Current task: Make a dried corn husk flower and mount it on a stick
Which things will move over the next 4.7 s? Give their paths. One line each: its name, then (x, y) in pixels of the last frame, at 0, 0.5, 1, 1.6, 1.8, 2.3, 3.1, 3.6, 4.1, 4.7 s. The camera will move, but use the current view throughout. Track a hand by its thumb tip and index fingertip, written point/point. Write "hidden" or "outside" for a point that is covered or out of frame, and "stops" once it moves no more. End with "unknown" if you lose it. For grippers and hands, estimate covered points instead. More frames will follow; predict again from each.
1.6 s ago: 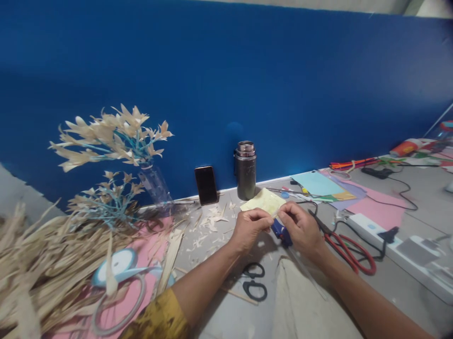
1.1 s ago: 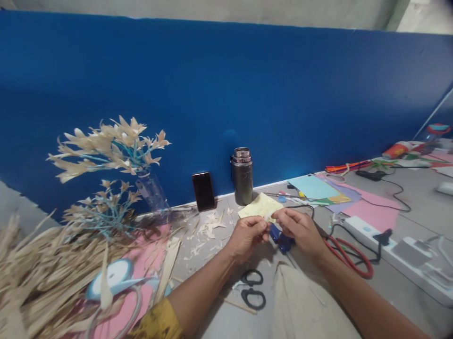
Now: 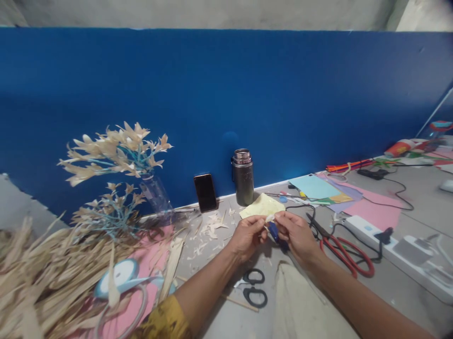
small corn husk flower piece: (270, 220) (272, 223) (248, 233) (229, 248) (216, 242) (191, 238) (193, 242) (215, 245) (226, 253) (228, 251)
corn husk petal: hidden hidden hidden hidden hidden (231, 216) (224, 222) (230, 247) stops
left hand: (267, 219)/(268, 223) (273, 223)/(270, 225) (253, 230)/(245, 238) (227, 250)/(225, 257) (215, 247)/(213, 255) (192, 240)/(189, 247) (194, 242)/(191, 249) (215, 250)/(214, 255) (225, 258)/(226, 263) (226, 257)/(224, 260)
right hand: (273, 213)/(277, 224) (272, 217)/(278, 227) (275, 214)/(277, 222) (234, 250)/(237, 257) (242, 232)/(243, 236) (237, 217)/(236, 220) (220, 224)/(225, 226) (228, 254)/(230, 236) (225, 258)/(230, 246) (229, 252)/(232, 247)

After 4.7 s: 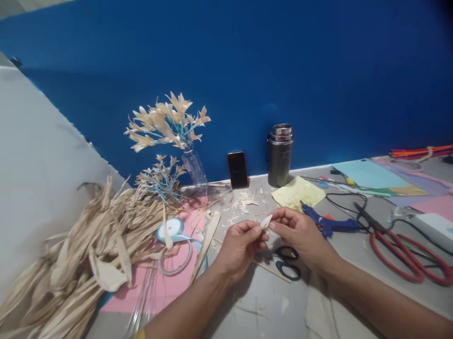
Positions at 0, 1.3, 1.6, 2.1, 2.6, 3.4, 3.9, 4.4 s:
blue hot glue gun: (324, 224) (308, 217) (304, 220) (306, 219) (307, 218) (304, 217) stops
small corn husk flower piece: (265, 223) (273, 191) (276, 194) (276, 193) (275, 190) stops
left hand: (264, 228)/(260, 231) (275, 190)/(271, 194) stops
right hand: (266, 224)/(269, 220) (322, 223)/(306, 211) (315, 225)/(302, 216) (316, 223)/(304, 215) (317, 222)/(304, 214) (319, 220)/(304, 212) (313, 223)/(300, 216) (317, 221)/(303, 213)

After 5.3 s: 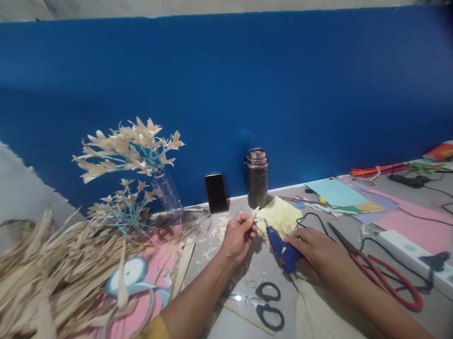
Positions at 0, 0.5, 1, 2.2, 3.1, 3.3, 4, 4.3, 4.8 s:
blue hot glue gun: (284, 250) (281, 252) (300, 238) (338, 255) stops
small corn husk flower piece: (255, 214) (257, 218) (257, 212) (272, 231) (285, 238) (286, 241) (283, 236) stops
left hand: (257, 218)/(252, 222) (259, 219)/(254, 224) (259, 218)/(252, 221) (274, 231)/(268, 234) (281, 241)/(277, 244) (282, 243)/(277, 243) (281, 239)/(275, 237) (282, 242)/(275, 237) (284, 246)/(277, 241)
right hand: (299, 253)/(284, 244) (296, 256)/(281, 244) (312, 248)/(298, 237) (285, 228)/(287, 233) (281, 237)/(280, 236) (283, 239)/(279, 235) (283, 233)/(288, 240) stops

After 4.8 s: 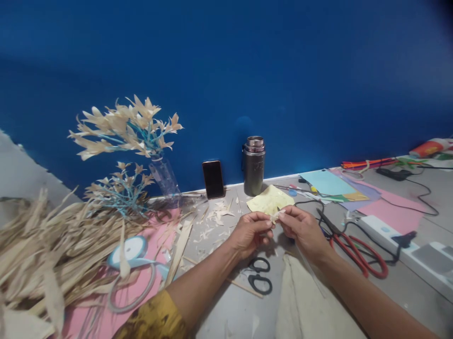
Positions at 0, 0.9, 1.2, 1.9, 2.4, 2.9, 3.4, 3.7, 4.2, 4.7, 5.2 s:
left hand: (276, 225)/(269, 222) (274, 225)/(269, 227) (274, 225)/(272, 227) (273, 225)/(269, 229) (268, 221)/(270, 226) (268, 215)/(264, 223) (265, 226)/(263, 228) (265, 227)/(264, 229) (268, 228)/(265, 231) (270, 222)/(275, 228) (278, 225)/(270, 222)
right hand: (278, 213)/(282, 221) (274, 217)/(280, 225) (275, 218)/(278, 224) (276, 223)/(275, 227) (279, 219)/(279, 223) (280, 221)/(275, 224) (286, 213)/(286, 217) (283, 219)/(281, 223) (281, 221)/(278, 224) stops

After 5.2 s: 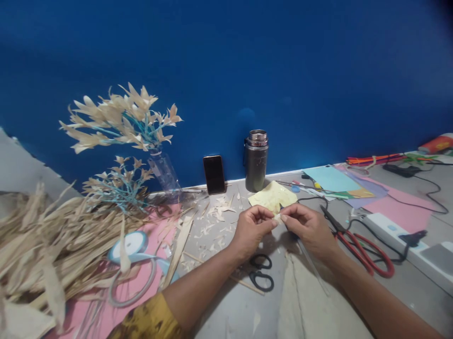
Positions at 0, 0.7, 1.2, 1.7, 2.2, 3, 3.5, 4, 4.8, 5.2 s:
small corn husk flower piece: (277, 218) (277, 216) (275, 218) (276, 218) (273, 216) (276, 221) (277, 220) (277, 217) (275, 216) (209, 216)
left hand: (281, 223)/(273, 219) (276, 220)/(274, 216) (278, 220)/(270, 221) (279, 222)/(272, 220) (274, 223)/(268, 221) (276, 230)/(273, 230) (278, 227)/(273, 226) (280, 225)/(277, 225) (281, 217)/(272, 218) (221, 219)/(216, 224)
right hand: (282, 216)/(282, 220) (281, 215)/(282, 221) (281, 215)/(281, 220) (281, 219)/(279, 221) (277, 222)/(277, 224) (280, 223)/(280, 229) (281, 224)/(278, 225) (279, 221)/(281, 224) (281, 218)/(279, 221) (280, 219)/(278, 226)

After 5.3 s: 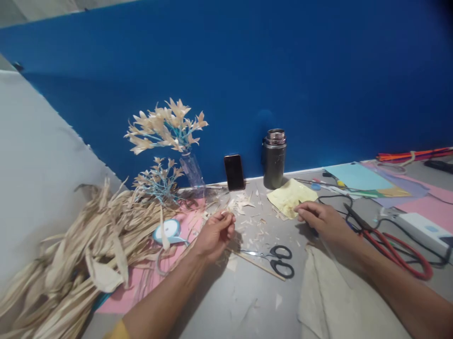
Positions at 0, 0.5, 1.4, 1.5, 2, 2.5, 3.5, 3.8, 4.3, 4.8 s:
blue hot glue gun: (314, 229) (314, 229) (314, 229) (314, 229) (314, 229) (314, 229) (314, 220) (314, 217) (301, 216) (302, 215)
small corn husk flower piece: (226, 213) (226, 215) (261, 216) (266, 216) (269, 214) (266, 209) (272, 189) stops
corn husk petal: hidden (252, 207) (267, 230) (270, 228) (275, 230) (274, 223) hidden hidden hidden hidden
left hand: (236, 214)/(231, 218) (228, 218)/(224, 222) (264, 219)/(259, 221) (270, 220)/(264, 223) (272, 219)/(263, 222) (272, 216)/(262, 217) (277, 192)/(268, 196) stops
right hand: (299, 208)/(296, 216) (255, 209)/(258, 209) (271, 226)/(267, 229) (273, 226)/(269, 229) (278, 223)/(274, 227) (279, 221)/(281, 230) (331, 226)/(316, 220) (330, 221)/(317, 213) (309, 220)/(297, 215) (312, 218)/(301, 213)

